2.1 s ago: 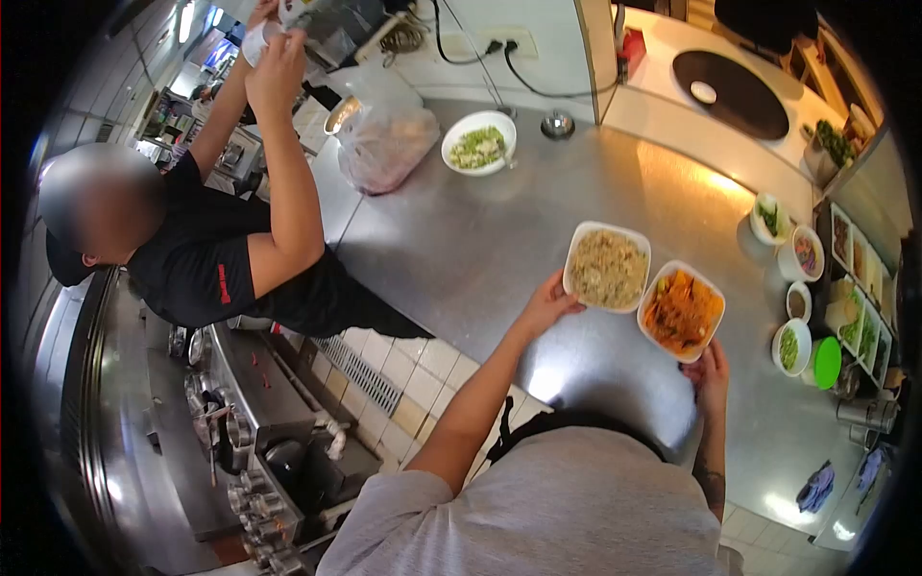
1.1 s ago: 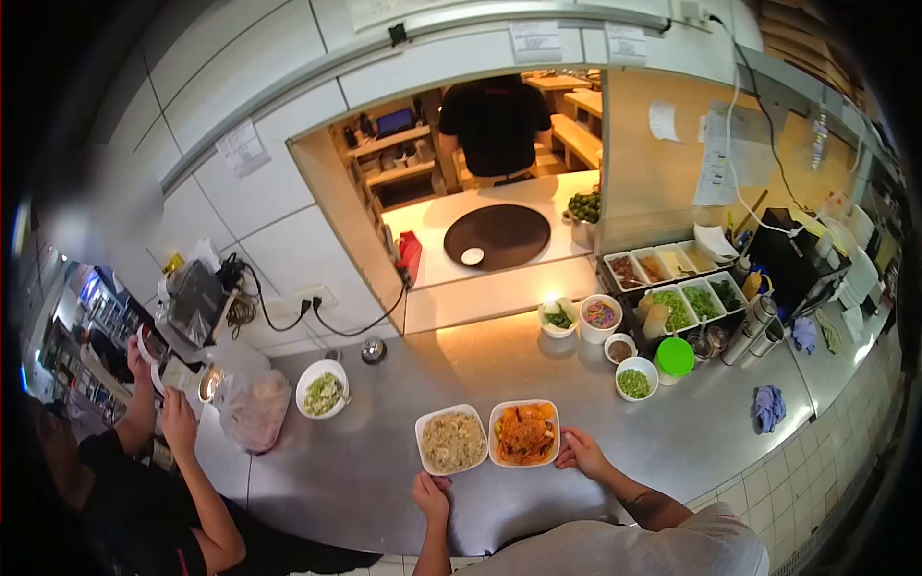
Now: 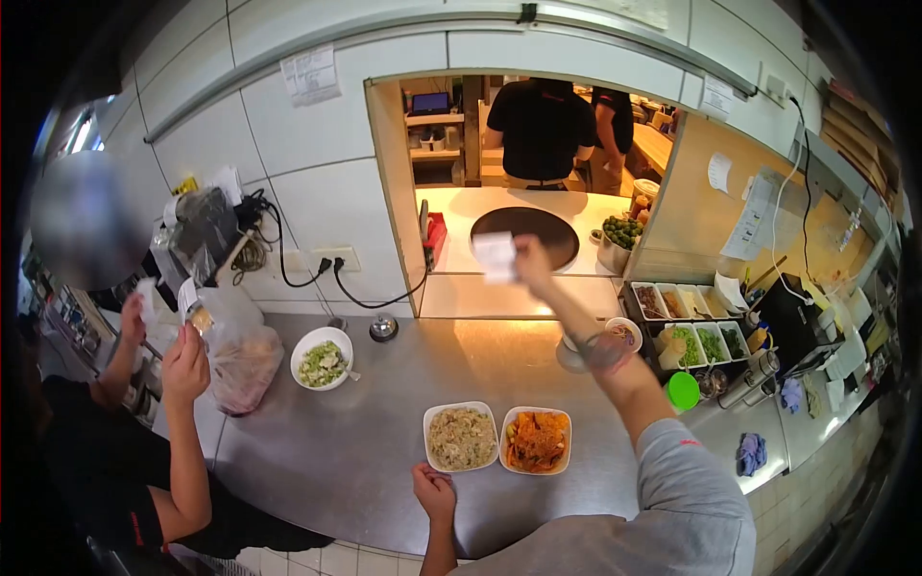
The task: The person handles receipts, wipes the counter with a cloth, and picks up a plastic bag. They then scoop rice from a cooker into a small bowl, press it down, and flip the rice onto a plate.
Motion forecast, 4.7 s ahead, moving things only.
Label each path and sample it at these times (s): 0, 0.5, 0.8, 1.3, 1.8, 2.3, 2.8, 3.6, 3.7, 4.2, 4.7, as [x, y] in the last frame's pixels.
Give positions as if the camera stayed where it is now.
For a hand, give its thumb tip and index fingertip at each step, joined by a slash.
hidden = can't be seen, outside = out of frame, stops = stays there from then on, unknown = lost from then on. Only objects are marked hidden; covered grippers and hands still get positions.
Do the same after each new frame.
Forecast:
white order receipt: [494, 256] [355, 331] [323, 321] [314, 296] [320, 316] stops
white lined order receipt: hidden [242, 315] [242, 315] [267, 344] [322, 365] [380, 475] [395, 459] [317, 440] [309, 423] [368, 395] [411, 400]
small white order receipt: hidden [216, 335] [216, 335] [235, 358] [306, 339] [426, 478] [445, 455] [465, 419] [460, 426] [395, 366] [395, 365]
white order receipt: hidden hidden hidden hidden hidden [106, 268] [106, 268] [249, 342] [271, 350] [377, 384] [419, 401]
left hand: [436, 477]/[434, 469] [444, 474]/[436, 467] [414, 463]/[394, 456] [265, 340]/[278, 321] [330, 371]/[328, 351] [375, 491]/[409, 444] [394, 476]/[400, 443] [298, 445]/[296, 430] [290, 428]/[291, 417] [354, 401]/[357, 380] [406, 416]/[408, 396]
right hand: [517, 256]/[515, 241] [364, 332]/[352, 324] [334, 323]/[322, 320] [317, 302]/[314, 284] [324, 325]/[325, 314] [394, 404]/[369, 433] [460, 457]/[441, 448] [476, 406]/[450, 411] [473, 414]/[449, 420] [421, 418]/[402, 381] [435, 382]/[432, 382]

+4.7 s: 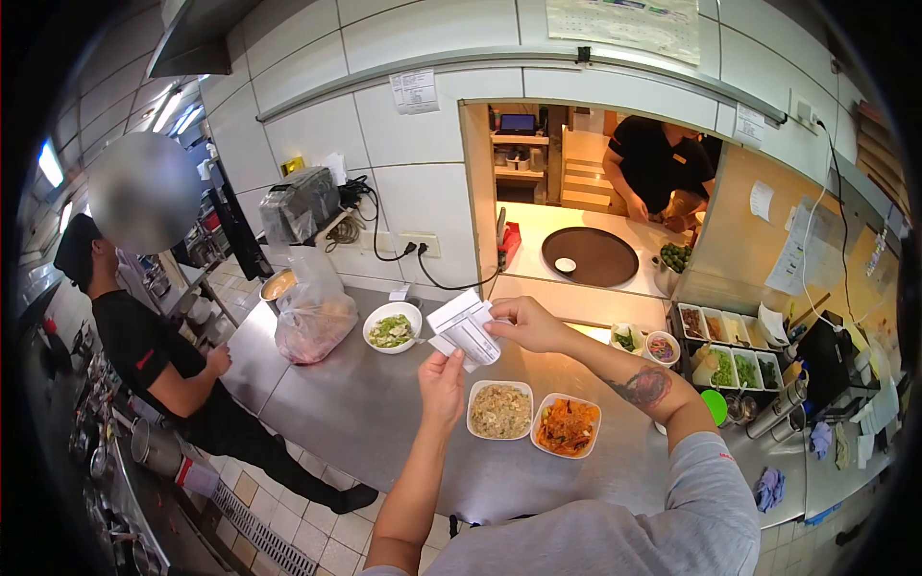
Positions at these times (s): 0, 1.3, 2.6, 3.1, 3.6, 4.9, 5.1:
white lined order receipt: [465, 338] [497, 484] [497, 477] stops
small white order receipt: [458, 312] [648, 117] [637, 252] [601, 347] [621, 435] [613, 434] [639, 401]
white order receipt: [471, 330] [648, 94] stops
left hand: [458, 351]/[463, 337] [486, 476]/[484, 475] stops
right hand: [486, 327]/[484, 330] [657, 92]/[661, 100] [648, 240]/[641, 229] [615, 335]/[612, 329] [634, 427]/[627, 424] [630, 426]/[628, 422] [658, 400]/[654, 391]

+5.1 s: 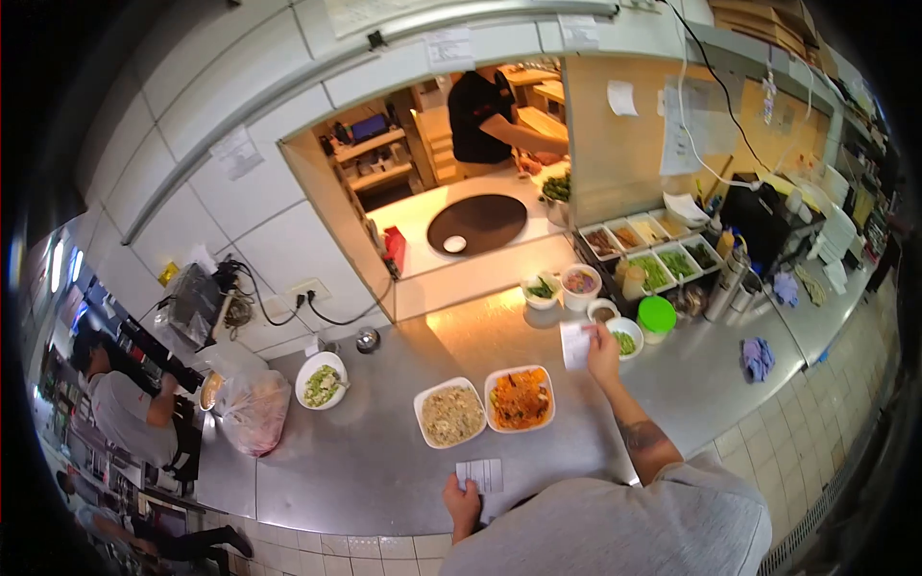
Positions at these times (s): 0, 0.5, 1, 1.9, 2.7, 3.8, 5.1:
white lined order receipt: [480, 477] [479, 476] [471, 466] [452, 437] [465, 440] [491, 445] [558, 518]
small white order receipt: [578, 344] [580, 319] [509, 397] [491, 435] [488, 434] [505, 430] hidden
left hand: [468, 481]/[466, 483] [469, 482]/[467, 480] [453, 462]/[459, 463] [441, 437]/[448, 430] [454, 439]/[462, 430] [493, 455]/[497, 448] [543, 527]/[542, 515]
right hand: [595, 335]/[587, 328] [597, 311]/[592, 305] [520, 383]/[510, 384] [490, 427]/[487, 423] [489, 425]/[483, 417] [493, 431]/[491, 424] [688, 429]/[686, 449]

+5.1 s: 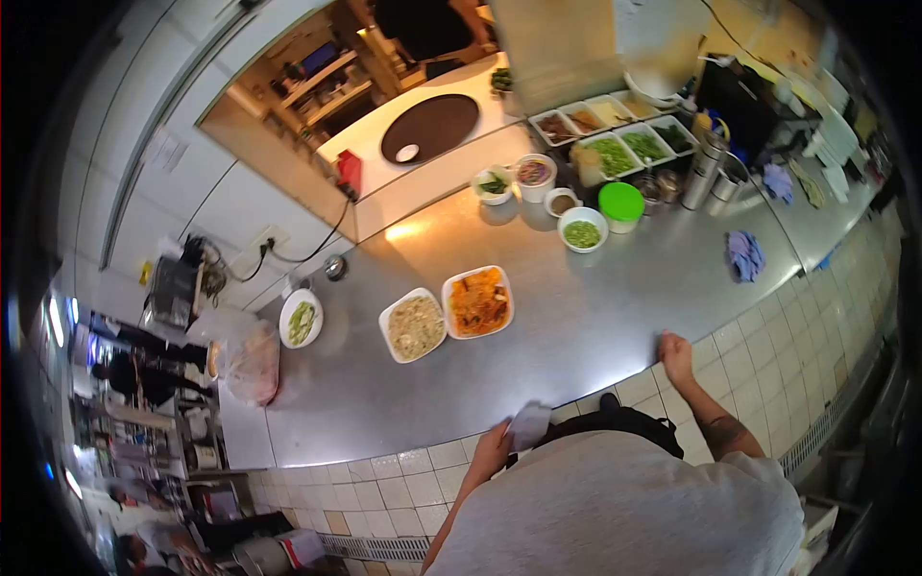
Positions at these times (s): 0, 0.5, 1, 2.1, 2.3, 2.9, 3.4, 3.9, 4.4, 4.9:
white lined order receipt: [529, 426] [551, 426] [583, 430] [616, 415] [564, 418] [606, 416] [642, 418] [620, 416] [518, 459] [375, 476]
wooden clothespin: hidden hidden hidden hidden hidden hidden [636, 391] [595, 381] [532, 365] [453, 350]
left hand: [513, 436]/[513, 424] [535, 424]/[533, 423] [585, 432]/[587, 420] [602, 414]/[604, 407] [550, 430]/[547, 420] [596, 420]/[590, 409] [630, 421]/[631, 411] [605, 421]/[602, 415] [518, 469]/[511, 464] [378, 481]/[347, 485]
right hand: [665, 331]/[663, 352] [717, 368]/[716, 361] [683, 373]/[678, 365] [655, 393]/[650, 389] [674, 391]/[670, 386] [656, 399]/[650, 390] [646, 404]/[638, 396] [653, 405]/[658, 407] [541, 365]/[538, 355] [459, 355]/[461, 347]

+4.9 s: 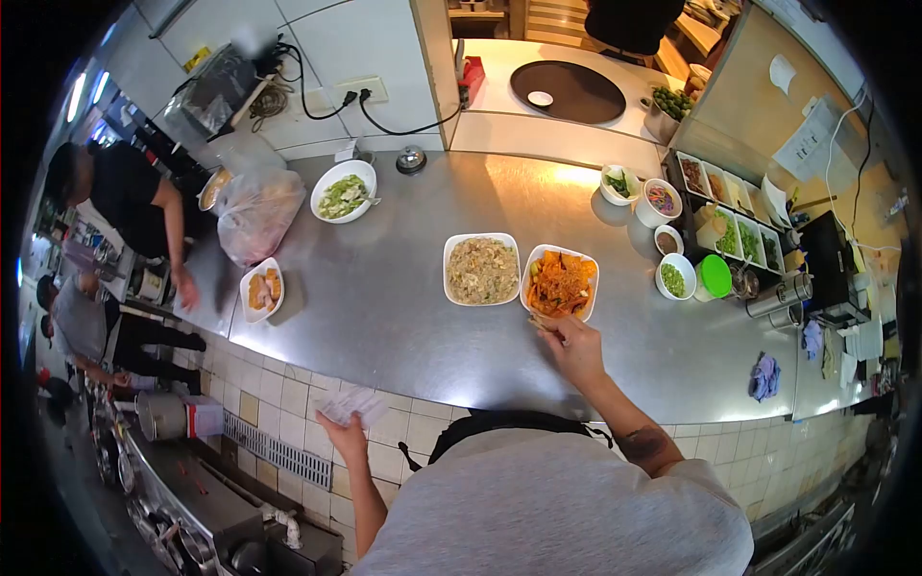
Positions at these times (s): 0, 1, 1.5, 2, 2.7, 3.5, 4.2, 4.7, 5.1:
square white dish of fried rice: [481, 269] [481, 269] [481, 269] [482, 271] [491, 191] stops
square white dish of orange food: [560, 284] [561, 285] [566, 213] [551, 162] stops
square white plate for fried pork: [261, 289] [256, 291] [320, 311] [426, 356] [524, 324] [692, 339] stops
sliced fried pork pieces: [264, 289] [249, 286] [312, 304] [432, 350] [538, 324] [726, 341] [732, 337] [753, 334] [744, 336]
white lined order receipt: [353, 408] [275, 317] [322, 342] [403, 385] [480, 331] [649, 301] [639, 304] [640, 328] [655, 308]
left hand: [354, 415]/[315, 405] [258, 319]/[266, 327] [314, 340]/[318, 351] [399, 383]/[405, 387] [490, 342]/[485, 347] [657, 332]/[658, 321] [651, 328]/[647, 327] [633, 334]/[643, 313] [659, 339]/[657, 332]
right hand: [545, 335]/[551, 327] [594, 320]/[582, 320] [583, 233]/[571, 235] [525, 273]/[514, 284] [534, 227]/[524, 230] [696, 357]/[707, 351] [695, 355]/[700, 356] [695, 360]/[698, 351] [685, 340]/[684, 333]

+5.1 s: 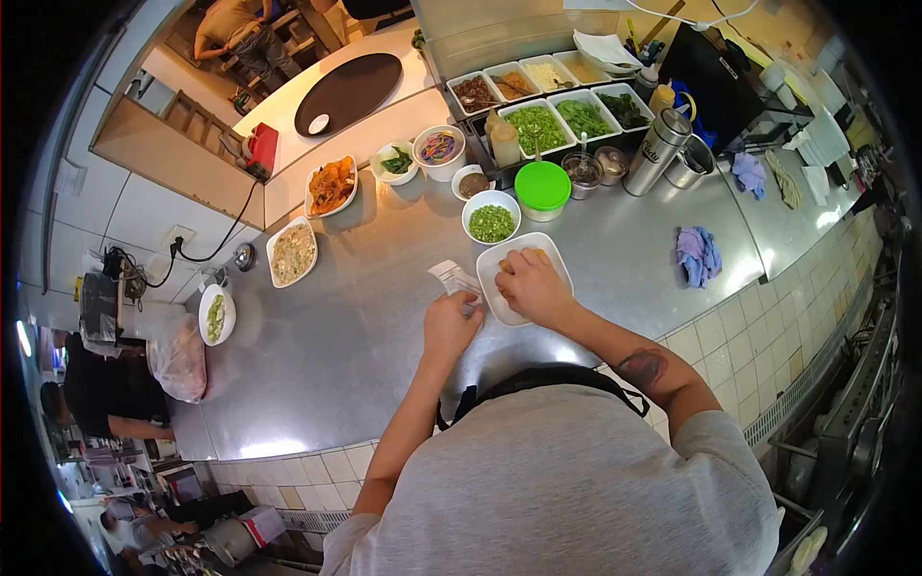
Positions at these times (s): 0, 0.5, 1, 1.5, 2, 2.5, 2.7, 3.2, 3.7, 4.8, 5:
white lined order receipt: [454, 279] [478, 269] [479, 269] [481, 267] [481, 267] [480, 266] [479, 268] [479, 269] [483, 257] [411, 316] [398, 333]
left hand: [478, 308]/[474, 301] [510, 295]/[502, 295] [514, 318]/[505, 295] [517, 308]/[506, 298] [516, 302]/[504, 303] [517, 303]/[506, 300] [515, 304]/[504, 303] [517, 320]/[506, 306] [517, 309]/[504, 291] [444, 324]/[434, 331] [431, 339]/[422, 346]
right hand: [510, 293]/[506, 285] [552, 309]/[562, 287] [553, 306]/[559, 283] [545, 304]/[550, 281] [540, 292]/[551, 274] [541, 298]/[545, 275] [542, 295]/[545, 269] [546, 303]/[548, 256] [533, 302]/[539, 265] [576, 281]/[573, 261] [562, 286]/[558, 261]

